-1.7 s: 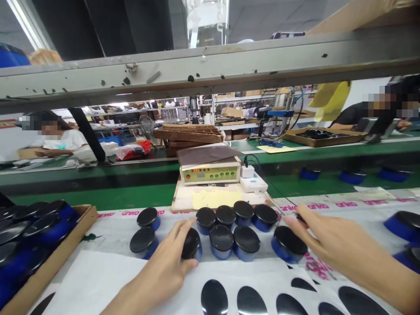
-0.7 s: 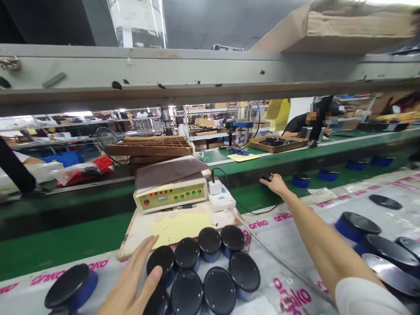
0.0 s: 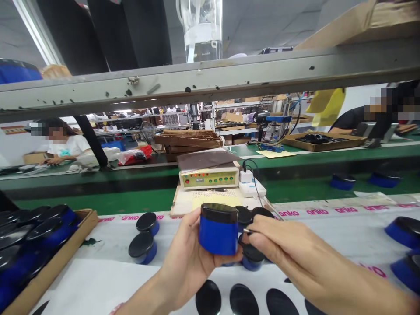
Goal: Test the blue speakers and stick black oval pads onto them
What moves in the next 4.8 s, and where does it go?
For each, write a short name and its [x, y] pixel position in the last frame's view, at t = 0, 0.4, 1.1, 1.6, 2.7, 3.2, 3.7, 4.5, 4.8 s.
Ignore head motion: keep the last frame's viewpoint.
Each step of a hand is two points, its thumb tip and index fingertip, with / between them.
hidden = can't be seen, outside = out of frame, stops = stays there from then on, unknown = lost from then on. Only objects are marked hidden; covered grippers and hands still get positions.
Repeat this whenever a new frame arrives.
blue speaker with black top: [204, 222] [204, 222] [204, 222] [204, 222] [204, 222] [204, 222] [205, 223] [214, 202] [197, 211]
blue speaker with black top: [223, 220] [223, 220] [223, 220] [223, 220] [223, 220] [223, 220] [223, 220] [202, 221] [200, 220]
blue speaker with black top: [219, 229] [212, 244] [225, 256] [216, 243] [238, 257] [317, 244] [292, 250] stops
black charging cable: [248, 232] [245, 238] [238, 254] [248, 254] [274, 290] [376, 207] [268, 211] [222, 195] [213, 193]
left hand: [202, 208]/[230, 211] [194, 216]/[225, 220] [215, 224]/[231, 216] [225, 251]/[210, 211] [245, 284]/[266, 264] [325, 273]/[323, 224] [209, 228]/[210, 209] [208, 227]/[201, 208] [218, 224]/[211, 192]
right hand: [254, 234]/[257, 251] [248, 246]/[249, 255] [248, 262]/[253, 282] [255, 260]/[269, 287] [257, 282]/[254, 294] [391, 185]/[387, 190] [260, 219]/[267, 216] [218, 204]/[217, 198] [203, 202]/[210, 204]

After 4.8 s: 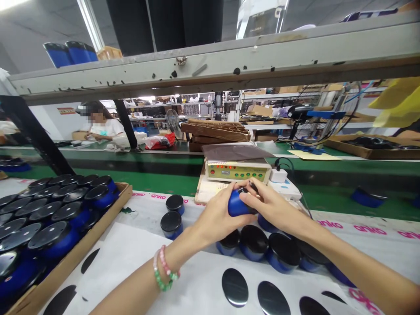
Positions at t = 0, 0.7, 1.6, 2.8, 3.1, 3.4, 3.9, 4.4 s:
blue speaker with black top: [240, 202] [195, 205] [187, 209] stops
blue speaker with black top: [227, 212] [223, 210] [236, 201] [214, 216] [242, 226] [249, 222] [224, 220] [212, 234]
blue speaker with black top: [228, 242] [228, 242] [228, 233] hidden hidden hidden hidden hidden
black charging cable: [253, 186] [220, 205] [242, 189] hidden hidden hidden [249, 203] [233, 216]
left hand: [257, 219]/[250, 185] [200, 213]/[196, 197] [238, 251]/[230, 218] [234, 238]/[200, 187] [273, 258]/[229, 185] [275, 248]/[238, 186] [233, 242]/[220, 199] [227, 271]/[199, 212]
right hand: [242, 194]/[248, 197] [218, 214]/[223, 207] [238, 199]/[237, 197] [229, 192]/[221, 193] [249, 197]/[235, 206] [254, 196]/[245, 202] [236, 202]/[240, 210] [225, 212]/[218, 214]

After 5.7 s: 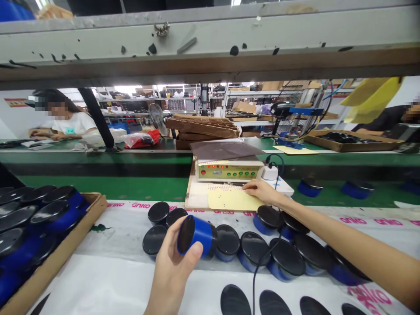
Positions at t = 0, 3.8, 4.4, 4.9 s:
blue speaker with black top: [226, 242] [226, 242] [217, 227] [227, 250]
blue speaker with black top: [254, 251] [254, 251] [244, 229] [254, 246]
black pen: [236, 185] [227, 185] stops
right hand: [242, 190]/[242, 190] [287, 293]/[269, 263] [245, 234]/[233, 229] [251, 230]/[240, 223]

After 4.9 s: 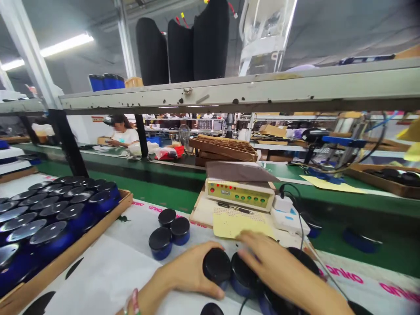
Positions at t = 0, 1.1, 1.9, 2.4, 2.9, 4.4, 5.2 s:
blue speaker with black top: [217, 267] [161, 248] [181, 251] stops
blue speaker with black top: [244, 273] [208, 241] [242, 256] [245, 256] [247, 252] [201, 232] [201, 232]
black charging cable: [243, 305] [243, 305] [243, 305] [243, 305] [243, 305] outside [406, 292]
left hand: [220, 302]/[223, 250] [172, 203]/[177, 203] [225, 302]/[227, 258] [251, 279]/[240, 230] [256, 279]/[238, 213] [268, 245]/[265, 234] [276, 227]/[309, 256]
right hand: [242, 253]/[235, 245] [206, 249]/[203, 228] [240, 275]/[234, 252] [252, 263]/[241, 235] [243, 253]/[234, 237] outside/[386, 231] [328, 248]/[318, 233]

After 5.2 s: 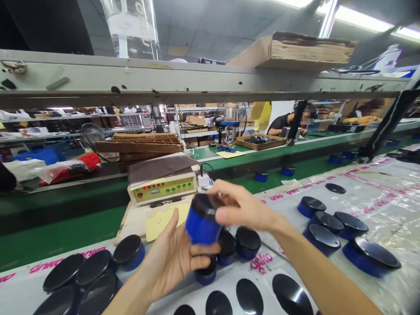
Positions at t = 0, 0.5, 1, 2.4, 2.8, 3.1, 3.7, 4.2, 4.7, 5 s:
blue speaker with black top: [204, 220] [145, 245] [149, 240] [143, 238] [170, 250] [151, 265] stops
blue speaker with black top: hidden hidden hidden hidden hidden [227, 178] [171, 235] [165, 247] [170, 221] [168, 219]
black charging cable: [229, 220] [203, 227] [205, 234] [197, 232] [230, 172] [229, 174] [191, 232] [196, 230] [199, 222] [218, 215]
left hand: [183, 210]/[208, 218] [161, 223]/[182, 217] [177, 234]/[173, 213] [173, 242]/[170, 199] [178, 267]/[185, 224] [181, 237]/[181, 210] [147, 203]/[170, 199] [149, 242]/[167, 205] [149, 251]/[177, 240] [145, 247]/[167, 232]
right hand: [211, 208]/[211, 198] [213, 231]/[197, 218] [211, 243]/[198, 234] [195, 239]/[195, 245] [225, 173]/[231, 175] [220, 180]/[226, 178] [189, 237]/[187, 253] [190, 234]/[193, 249] [191, 225]/[187, 235] [186, 229]/[179, 236]

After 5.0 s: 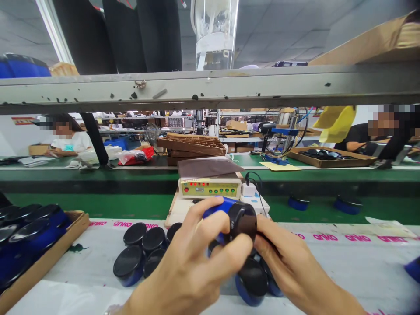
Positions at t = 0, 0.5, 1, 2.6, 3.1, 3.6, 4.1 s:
blue speaker with black top: [252, 282] [252, 282] [252, 282] [260, 286] [261, 285] [92, 243] [99, 261]
blue speaker with black top: [231, 220] [204, 200] [220, 288] [233, 286] [228, 284] [224, 283] [228, 285]
black charging cable: [291, 236] [362, 241] [261, 245] [278, 277] [279, 254] [302, 242] [276, 269]
left hand: [222, 240]/[249, 234] [206, 230]/[213, 183] outside/[233, 283] outside/[244, 241] [246, 302]/[251, 242] [106, 239]/[93, 228] outside/[241, 270]
right hand: [252, 237]/[245, 241] [349, 200]/[359, 220] [250, 251]/[263, 258] [262, 286]/[256, 270] [250, 255]/[249, 250] [297, 256]/[301, 251] [273, 286]/[278, 283]

